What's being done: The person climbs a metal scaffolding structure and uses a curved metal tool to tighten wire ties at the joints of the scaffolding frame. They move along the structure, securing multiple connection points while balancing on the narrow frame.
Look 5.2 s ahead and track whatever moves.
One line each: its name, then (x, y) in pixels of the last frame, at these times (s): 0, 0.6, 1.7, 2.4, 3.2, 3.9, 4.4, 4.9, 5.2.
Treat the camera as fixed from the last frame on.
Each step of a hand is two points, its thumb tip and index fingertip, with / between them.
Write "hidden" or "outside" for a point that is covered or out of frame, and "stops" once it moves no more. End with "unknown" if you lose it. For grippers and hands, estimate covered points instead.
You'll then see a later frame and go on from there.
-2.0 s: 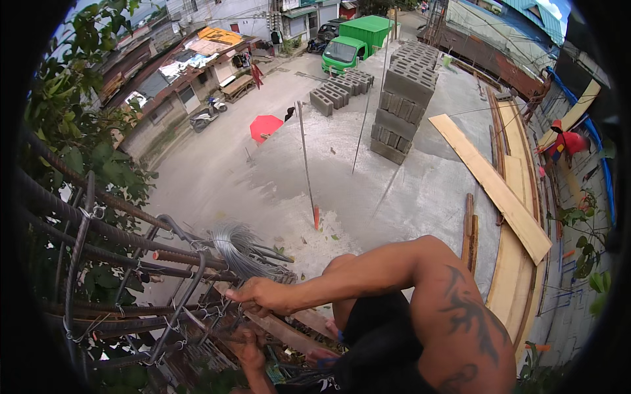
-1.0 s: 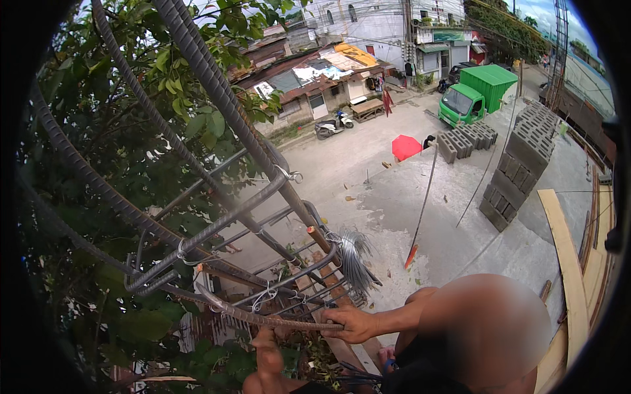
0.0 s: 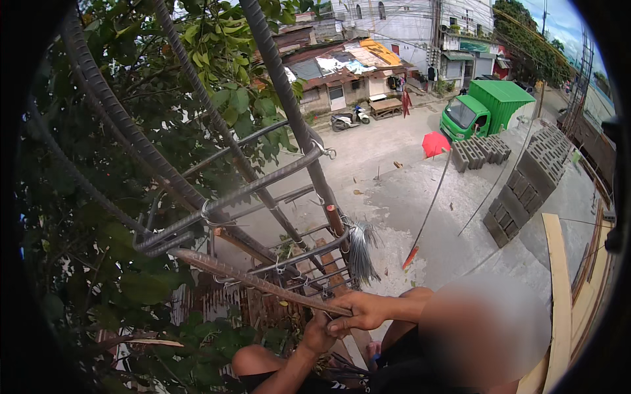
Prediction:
curved rebar hook tool: (271, 288) (338, 227) (279, 332) (272, 326) (234, 291) (218, 294) (215, 262) (231, 268) (224, 257)
short looped tie wire: (320, 292) (199, 301) (145, 210) (137, 237) (126, 240) (127, 251) (133, 250) (134, 260) (132, 264)
left hand: (322, 309)/(343, 317) (199, 320)/(217, 320) (126, 232)/(131, 235) (120, 240)/(118, 240) (120, 244)/(119, 238) (128, 253)/(135, 257) (146, 258)/(156, 258) (145, 262)/(156, 264) (131, 244)/(154, 263)
right hand: (333, 331)/(327, 324) (339, 311)/(336, 303) (329, 346)/(332, 335) (316, 345)/(318, 331) (272, 340)/(281, 336) (225, 372)/(239, 357) (227, 319)/(240, 316) (282, 319)/(293, 307) (292, 324)/(311, 290)

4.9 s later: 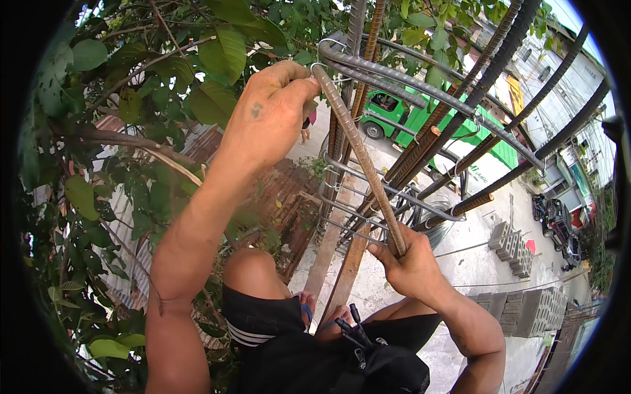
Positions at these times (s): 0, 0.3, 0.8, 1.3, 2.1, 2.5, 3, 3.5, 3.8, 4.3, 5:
curved rebar hook tool: (365, 163) (423, 160) (556, 6) outside outside (239, 4) (227, 52) (298, 103) (311, 128) (317, 143) (392, 181)
left hand: (315, 80)/(314, 92) (328, 46)/(316, 90) (316, 17)/(305, 91) (308, 58)/(313, 93) unknown
right hand: (374, 248)/(388, 244) (451, 275)/(471, 254) unknown

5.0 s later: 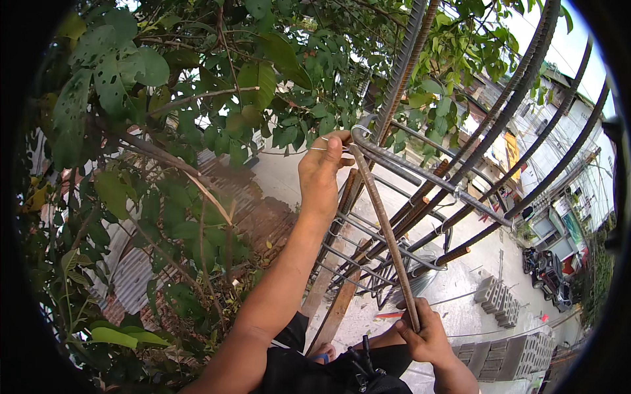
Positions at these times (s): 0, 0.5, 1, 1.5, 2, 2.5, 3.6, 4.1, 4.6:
curved rebar hook tool: (388, 234) (491, 182) (340, 17) (310, 34) (336, 120) (293, 97) (285, 110) (289, 113) (286, 123)
left hand: (330, 142)/(341, 138) (338, 138)/(346, 132) (336, 149)/(342, 142) (282, 87)/(273, 62) (332, 5)/outside (298, 69)/(285, 47) (291, 92)/(274, 78) (293, 96)/(275, 82) (289, 104)/(269, 90)
right hand: (395, 322)/(401, 306) (561, 318)/(595, 219) outside outside (304, 1)/outside (342, 69)/(350, 94) (416, 99)/(360, 100) (409, 88)/(353, 119) (409, 101)/(347, 133)

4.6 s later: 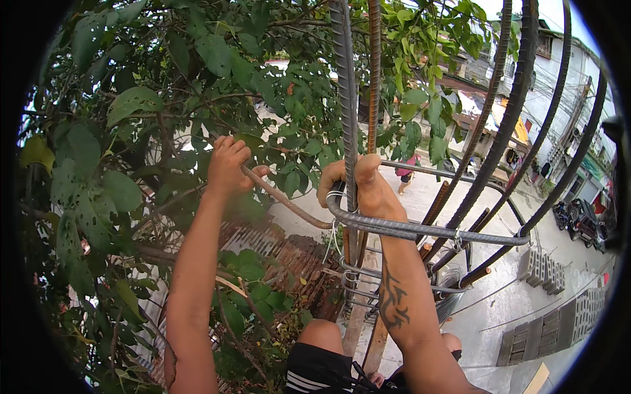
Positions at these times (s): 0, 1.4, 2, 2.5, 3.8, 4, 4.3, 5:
curved rebar hook tool: (271, 191) (360, 267) (358, 288) (362, 312) (411, 393) outside (235, 98) (261, 118)
left hand: (269, 171)/(245, 162) (376, 286)/(368, 298) (382, 314)/(387, 333) (373, 320)/(382, 354) (443, 366)/(412, 381) (444, 325)/(383, 325) (237, 7)/(250, 84) (252, 59)/(256, 84)
right hand: (376, 162)/(327, 198) (370, 152)/(330, 199) (366, 143)/(326, 190) (348, 146)/(321, 179) (308, 170)/(312, 142) (314, 169)/(324, 143) (341, 153)/(324, 175) (357, 153)/(322, 184)

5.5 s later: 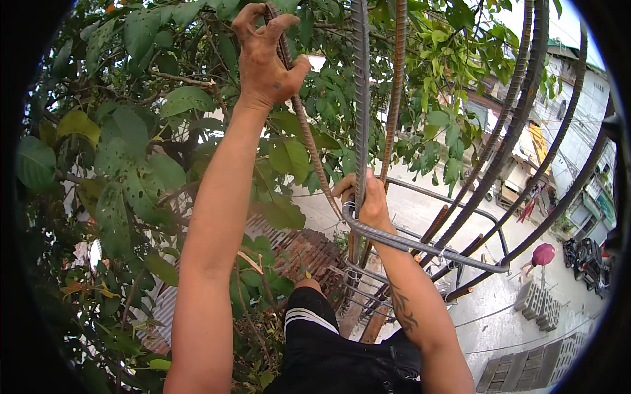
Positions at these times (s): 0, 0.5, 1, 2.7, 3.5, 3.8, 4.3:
curved rebar hook tool: (299, 108) (303, 106) (293, 183) (348, 274) (350, 306) (356, 298) (362, 294)
left hand: (302, 56)/(301, 18) (305, 46)/(295, 14) (277, 126)/(264, 114) (337, 292)/(339, 300) (399, 324)/(410, 327) (392, 317)/(408, 315) (403, 327)/(408, 323)
right hand: (372, 171)/(338, 193) (367, 175)/(344, 191) (364, 177)/(345, 188) (354, 184)/(352, 198) (344, 187)/(352, 194) (353, 180)/(348, 195) (369, 206)/(373, 191)

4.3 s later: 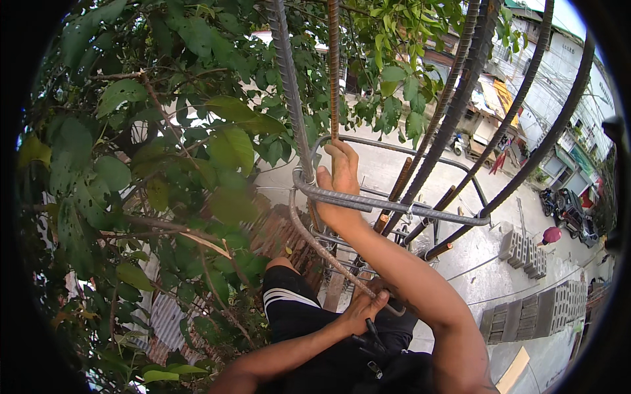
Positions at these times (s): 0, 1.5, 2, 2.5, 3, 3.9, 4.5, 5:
curved rebar hook tool: (335, 264) (385, 284) (469, 274) (515, 269) (503, 276) (449, 237) (436, 237) (441, 241)
left hand: (384, 294)/(390, 288) (258, 177)/(299, 173) (280, 165)/(297, 162) (292, 192)/(290, 172) (305, 198)/(288, 173) unknown
right hand: (323, 169)/(326, 152) (428, 293)/(440, 286) (424, 310)/(433, 314) (454, 295)/(456, 303) (457, 304)/(454, 314) (423, 266)/(427, 269) (422, 274)/(428, 274) (416, 281)/(421, 281)

